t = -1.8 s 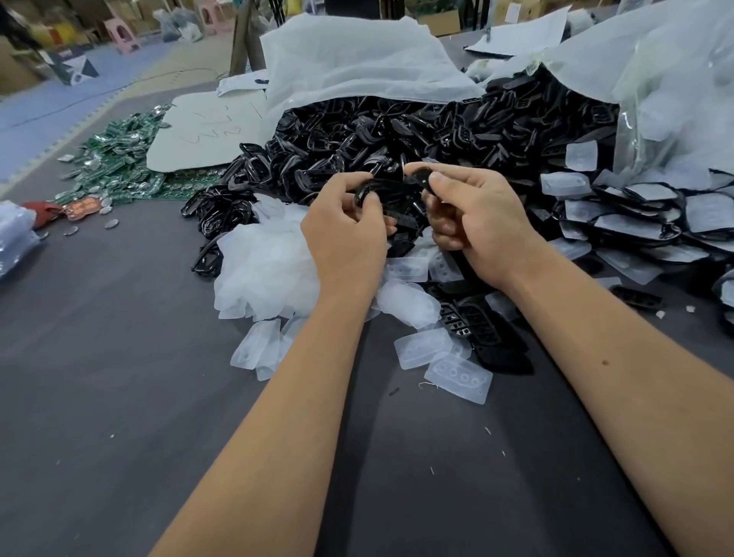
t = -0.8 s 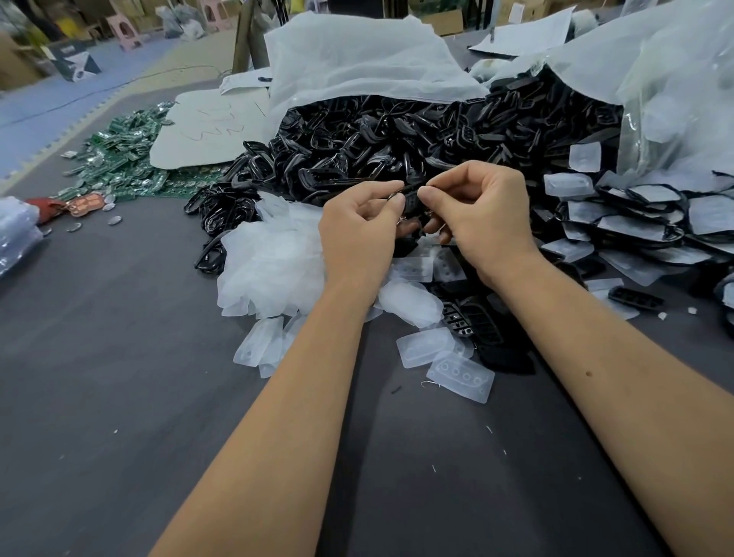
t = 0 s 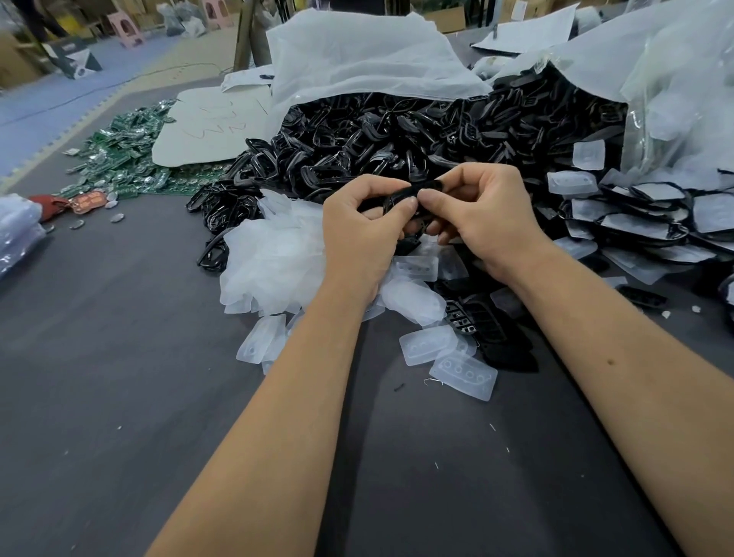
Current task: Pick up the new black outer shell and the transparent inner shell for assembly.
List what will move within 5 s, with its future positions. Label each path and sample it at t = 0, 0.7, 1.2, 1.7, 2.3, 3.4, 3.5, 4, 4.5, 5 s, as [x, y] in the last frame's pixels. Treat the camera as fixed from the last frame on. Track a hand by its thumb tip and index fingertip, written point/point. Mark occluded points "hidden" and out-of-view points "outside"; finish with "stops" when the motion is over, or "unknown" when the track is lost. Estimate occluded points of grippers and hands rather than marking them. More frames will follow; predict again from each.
black plastic key fob shell: [409, 195] [389, 191] [394, 190] [386, 196] [392, 196] [397, 203] [397, 203] [399, 203] [401, 199] [405, 197]
black button insert: [412, 198] [392, 192] [397, 192] hidden hidden hidden hidden hidden hidden hidden
translucent silicone inner shell: hidden [405, 269] [432, 187] [418, 195] [419, 185] [403, 203] [403, 203] [405, 201] stops
left hand: [410, 206]/[408, 193] [386, 198]/[386, 185] [391, 199]/[388, 188] [394, 202]/[389, 193] [393, 198]/[400, 178] [373, 171]/[411, 178] [374, 170]/[411, 180] [375, 170]/[413, 181] [399, 206]/[410, 181] [399, 204]/[410, 180]
right hand: [420, 197]/[429, 200] [401, 274]/[423, 265] [457, 144]/[454, 183] [420, 188]/[425, 188] [430, 176]/[435, 183] [408, 188]/[426, 192] [410, 187]/[427, 192] [415, 180]/[431, 192] [422, 183]/[426, 191] [426, 183]/[431, 192]

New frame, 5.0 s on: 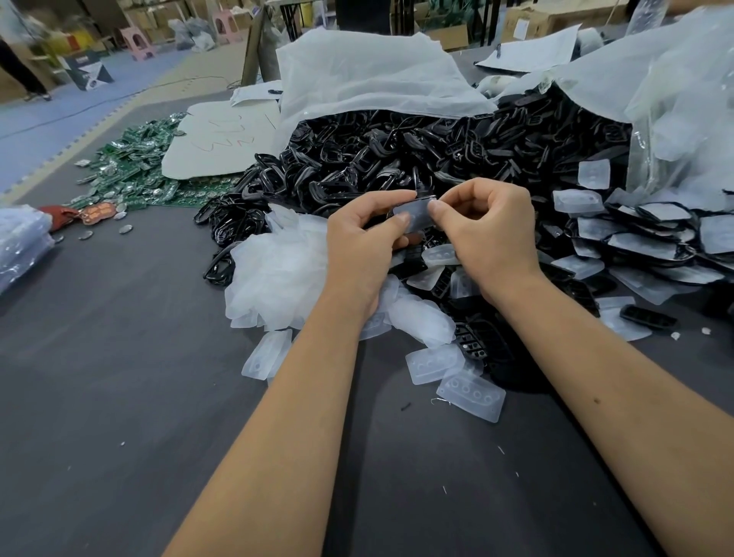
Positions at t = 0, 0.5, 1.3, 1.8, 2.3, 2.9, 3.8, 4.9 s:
right hand: [433, 200]/[438, 209] [436, 198]/[440, 209] [433, 196]/[425, 211] [432, 201]/[430, 213] [435, 204]/[426, 214] [424, 207]/[423, 219] [432, 206]/[438, 204] [422, 215]/[431, 219]

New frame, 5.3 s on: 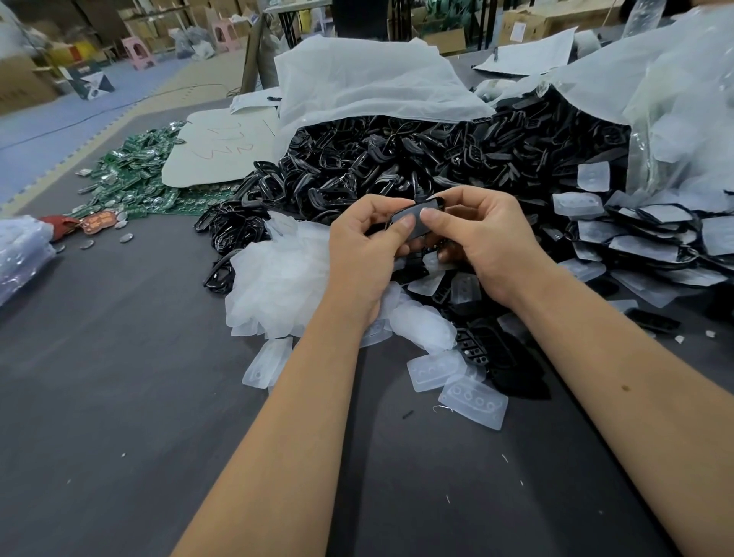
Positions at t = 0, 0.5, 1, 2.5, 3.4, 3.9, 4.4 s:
black plastic key fob shell: [415, 219] [414, 223] [406, 223] [408, 199] [411, 222] [418, 215] [416, 209]
left hand: [408, 224]/[411, 212] [408, 232]/[411, 220] [393, 224]/[400, 212] [400, 208]/[404, 201] [410, 225]/[418, 209] [403, 220]/[398, 200] [398, 207]/[388, 209]
right hand: [421, 215]/[422, 213] [420, 229]/[423, 229] [409, 225]/[407, 209] [419, 216]/[427, 209] [431, 210]/[422, 213] [434, 208]/[436, 208] [427, 208]/[434, 209]

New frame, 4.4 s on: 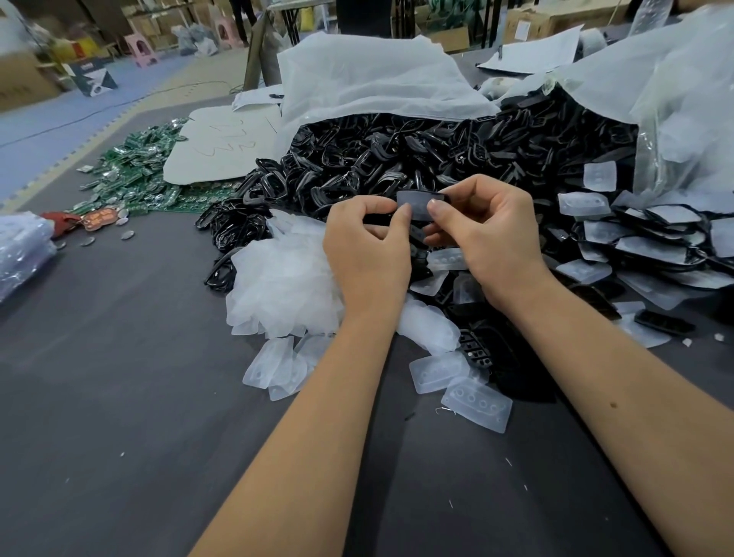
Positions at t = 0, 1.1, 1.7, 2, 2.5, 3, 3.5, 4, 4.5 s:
black plastic key fob shell: [420, 208] [421, 210] [421, 219] stops
translucent silicone inner shell: [420, 206] [419, 210] [421, 217] stops
left hand: [401, 205]/[391, 208] [401, 206]/[393, 219] [415, 223]/[416, 220] [410, 224]/[422, 215] [418, 225]/[425, 217] [420, 221]/[423, 215] [412, 223]/[416, 209] [408, 224]/[414, 213] [411, 219]/[414, 212]
right hand: [431, 207]/[438, 208] [432, 209]/[435, 207] [442, 208]/[456, 199] [441, 210]/[438, 208] [438, 205]/[440, 212] [436, 208]/[444, 199] [443, 210]/[446, 211] [438, 211]/[439, 213] [438, 213]/[439, 216]

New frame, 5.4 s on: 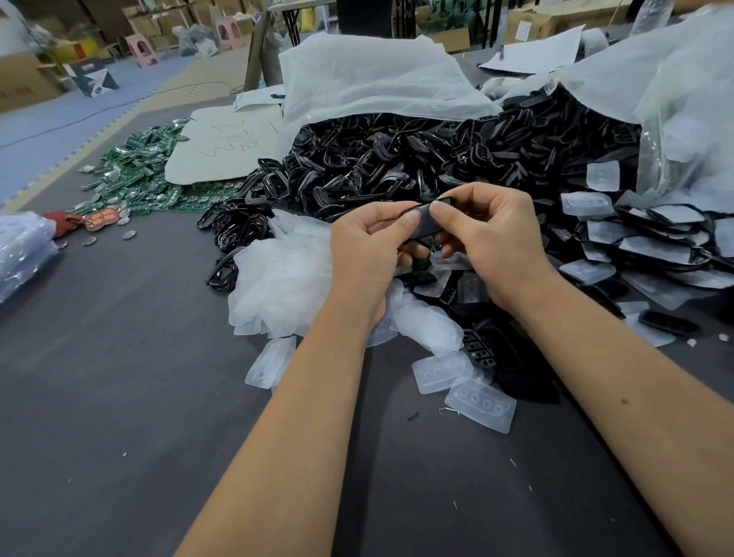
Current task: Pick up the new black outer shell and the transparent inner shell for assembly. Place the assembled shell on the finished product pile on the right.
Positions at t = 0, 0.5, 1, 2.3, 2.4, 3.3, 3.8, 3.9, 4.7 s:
black plastic key fob shell: [424, 221] [427, 219] [425, 220] [416, 208] [417, 209] [431, 220] [585, 207] [642, 201] hidden
left hand: [414, 220]/[418, 213] [416, 217]/[418, 213] [413, 224]/[414, 215] [400, 206]/[414, 207] [401, 207]/[413, 209] [419, 225]/[425, 198] [541, 223]/[567, 216] [588, 217]/[606, 218] [388, 247]/[414, 225]
right hand: [434, 208]/[435, 212] [441, 208]/[438, 213] [449, 204]/[434, 212] [432, 219]/[426, 211] [432, 223]/[427, 212] [447, 231]/[437, 211] [624, 215]/[582, 196] [688, 212]/[640, 185] [484, 226]/[453, 213]

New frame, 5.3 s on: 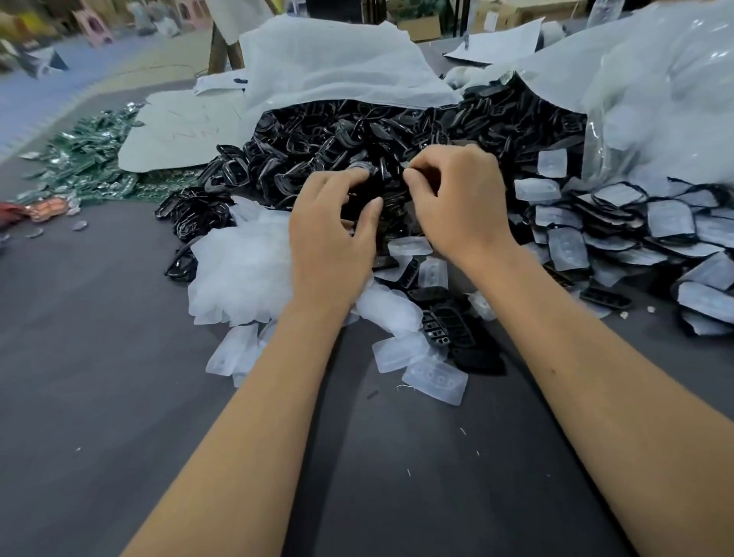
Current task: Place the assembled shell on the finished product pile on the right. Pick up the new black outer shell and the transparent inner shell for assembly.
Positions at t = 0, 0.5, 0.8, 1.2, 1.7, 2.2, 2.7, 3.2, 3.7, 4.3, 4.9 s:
black plastic key fob shell: [360, 195] [326, 180] [334, 183] [349, 202] [362, 209] [373, 204] [375, 212] [382, 210] [381, 212] [377, 208] [371, 206]
black button insert: hidden hidden [388, 253] [383, 202] [378, 207] [399, 182] [384, 211] [377, 213] [383, 214] [380, 210] [376, 207]
left hand: [373, 200]/[367, 174] [313, 192]/[315, 179] [323, 189]/[338, 166] [333, 185]/[332, 188] [347, 199]/[346, 208] [373, 229]/[378, 193] [356, 225]/[372, 202] [349, 222]/[376, 199] [374, 217]/[372, 203] [371, 214]/[368, 201] [362, 218]/[361, 201]
right hand: [413, 167]/[407, 176] [371, 271]/[374, 255] [379, 248]/[385, 249] [402, 206]/[393, 198] [385, 203]/[390, 199] [413, 177]/[412, 177] [396, 203]/[397, 201] [391, 207]/[413, 197] [390, 216]/[395, 210] [395, 206]/[398, 209] [394, 257]/[403, 241]

